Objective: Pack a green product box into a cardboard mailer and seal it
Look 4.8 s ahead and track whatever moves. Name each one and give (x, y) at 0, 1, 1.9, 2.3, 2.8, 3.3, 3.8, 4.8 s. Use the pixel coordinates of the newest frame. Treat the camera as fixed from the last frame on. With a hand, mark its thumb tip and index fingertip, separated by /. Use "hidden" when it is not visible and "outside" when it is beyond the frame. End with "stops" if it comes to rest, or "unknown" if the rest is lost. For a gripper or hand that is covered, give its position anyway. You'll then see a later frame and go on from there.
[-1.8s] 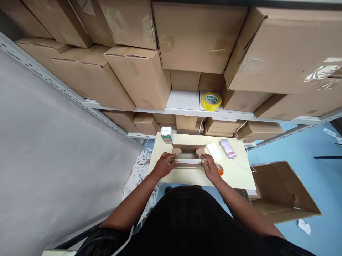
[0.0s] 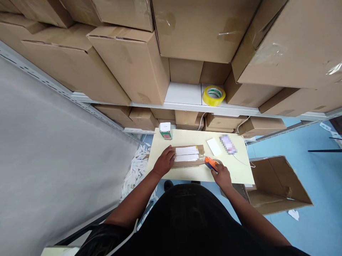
small cardboard mailer box with white label: (188, 156) (188, 164) (187, 169) (187, 171) (188, 172) (188, 172) (188, 171) (192, 170)
orange and blue tape dispenser: (212, 164) (210, 158) (199, 164) (198, 165) (196, 165) (192, 165) (194, 166) (196, 164)
left hand: (174, 157)/(177, 154) (178, 160)/(180, 159) (188, 159)/(189, 164) (189, 160)/(190, 164) (187, 160)/(188, 164) (181, 161)/(183, 164) (176, 157)/(177, 160) (175, 161)/(175, 163)
right hand: (212, 168)/(213, 164) (214, 161)/(215, 164) (201, 161)/(207, 167) (200, 162)/(207, 169) (199, 163)/(206, 169) (194, 162)/(203, 169) (195, 167)/(204, 169) (197, 165)/(202, 165)

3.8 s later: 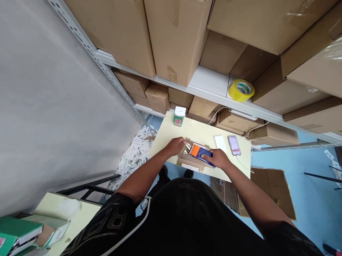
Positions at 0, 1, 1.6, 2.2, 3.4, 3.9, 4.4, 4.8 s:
small cardboard mailer box with white label: (193, 158) (196, 158) (197, 158) (198, 157) (200, 156) (203, 155) (208, 155) (206, 157)
orange and blue tape dispenser: (201, 154) (203, 153) (204, 152) (204, 152) (218, 158) (242, 171) (224, 167) (230, 168)
left hand: (185, 142)/(184, 145) (180, 147)/(180, 149) (185, 154)/(191, 142) (195, 157)/(196, 143) (193, 156)/(196, 145) (191, 154)/(194, 143) (195, 156)/(197, 143) (194, 151)/(190, 142)
right hand: (202, 156)/(210, 160) (203, 155)/(207, 157) (203, 152)/(205, 155) (203, 153)/(205, 155) (217, 158)/(222, 162) (238, 169)/(246, 174) (220, 162)/(223, 169) (232, 168)/(230, 174)

